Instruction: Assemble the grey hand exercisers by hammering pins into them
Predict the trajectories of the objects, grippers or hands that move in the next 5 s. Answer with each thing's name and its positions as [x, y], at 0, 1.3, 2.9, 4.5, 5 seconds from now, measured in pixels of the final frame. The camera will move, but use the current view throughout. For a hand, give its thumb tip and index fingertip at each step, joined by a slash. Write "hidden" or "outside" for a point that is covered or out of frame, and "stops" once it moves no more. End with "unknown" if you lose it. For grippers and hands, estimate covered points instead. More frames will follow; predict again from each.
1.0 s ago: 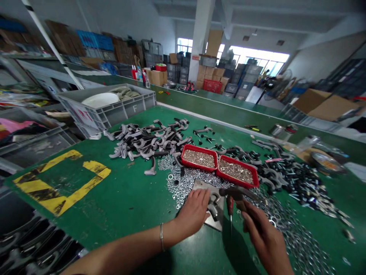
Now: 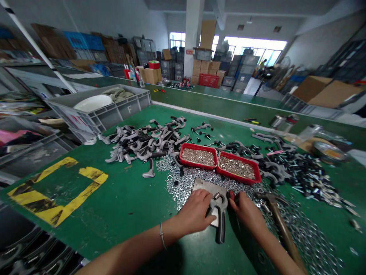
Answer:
red-handled awl: [233, 202] [236, 184] hidden [232, 195] [232, 195]
left hand: [214, 217]/[214, 197] [212, 214]/[208, 197] [191, 155]/[194, 156] [214, 207]/[212, 204] [201, 155]/[199, 152]
right hand: [232, 197]/[236, 200] [230, 183]/[230, 187] [207, 160]/[209, 159] [221, 214]/[212, 205] [282, 227]/[288, 237]

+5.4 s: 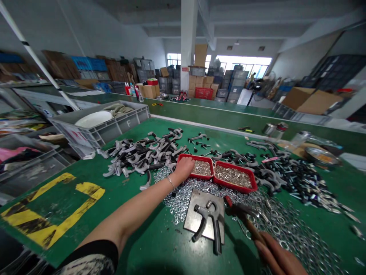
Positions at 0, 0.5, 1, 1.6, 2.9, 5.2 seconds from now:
wooden-handled claw hammer: [250, 225] [240, 216] [245, 226] [244, 227] [238, 207] [241, 244]
grey hand exerciser: [209, 220] [210, 217] [211, 217] [211, 217] [210, 218] [122, 218]
left hand: [192, 164]/[193, 165] [207, 198]/[208, 198] [212, 195]/[212, 199] [213, 198]/[213, 200] [204, 212]/[209, 208] [169, 216]/[173, 216]
right hand: [261, 246]/[253, 236] [240, 225]/[234, 233] [243, 236]/[235, 239] [240, 236]/[235, 242] [240, 215]/[236, 217] unknown

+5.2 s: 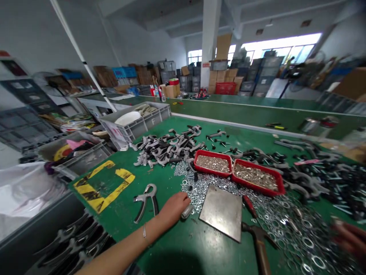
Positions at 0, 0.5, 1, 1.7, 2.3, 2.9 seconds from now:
grey slotted exerciser handle: [186, 211] [180, 211] [198, 222] [201, 234] [211, 214] [185, 229]
metal spring with black adjusting screw: hidden [224, 226] [219, 234] [224, 233] [232, 224] [195, 209]
left hand: [184, 206]/[187, 207] [196, 217]/[196, 215] [217, 234]/[218, 232] [215, 238]/[218, 234] [212, 222]/[214, 210] [190, 213]/[194, 224]

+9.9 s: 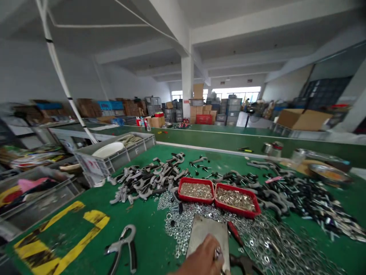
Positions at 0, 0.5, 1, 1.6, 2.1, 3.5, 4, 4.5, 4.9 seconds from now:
wooden-handled claw hammer: [249, 267] [249, 267] [249, 268] [250, 268] [254, 260] hidden hidden outside outside
grey slotted exerciser handle: [220, 260] [204, 238] [204, 238] [206, 239] [208, 240] [204, 242] [215, 234] outside outside
grey hooked exerciser handle: hidden hidden hidden hidden hidden [150, 190] [157, 215] outside outside
metal spring with black adjusting screw: [218, 253] [217, 238] [217, 238] [217, 238] [219, 237] hidden [222, 228] [221, 270] [218, 264]
left hand: [222, 258]/[224, 256] [226, 198]/[226, 198] [233, 200]/[234, 201] [211, 242]/[215, 242] [209, 229]/[209, 232] [156, 192]/[160, 193] [154, 220]/[154, 211] outside [194, 257]/[199, 272]

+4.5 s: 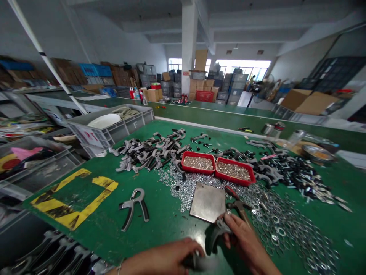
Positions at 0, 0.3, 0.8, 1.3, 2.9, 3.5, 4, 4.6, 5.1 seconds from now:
wooden-handled claw hammer: [242, 214] [242, 214] [242, 214] [242, 214] [242, 214] [242, 214] [242, 214] [248, 209] [233, 193]
grey slotted exerciser handle: [218, 231] [215, 239] [215, 243] [213, 244] [212, 205] stops
grey hooked exerciser handle: [195, 261] [193, 229] [203, 216] [204, 220] [204, 196] [204, 196] [201, 197] [211, 193] [210, 189]
metal spring with black adjusting screw: [222, 219] [220, 216] [217, 219] [216, 223] [216, 195] stops
left hand: [199, 272]/[202, 256] [202, 210]/[205, 221] [210, 213]/[209, 222] [208, 223]/[210, 221] [225, 169]/[225, 171] [216, 176]/[215, 176] [199, 188]/[199, 190] [211, 193]/[209, 196] [213, 195]/[211, 198]
right hand: [225, 213]/[219, 221] [216, 221]/[214, 223] [216, 224]/[214, 224] [215, 228]/[213, 230] [232, 167]/[232, 168] [224, 190]/[222, 189] [218, 192]/[214, 193] [250, 222]/[253, 224] [232, 199]/[232, 207]

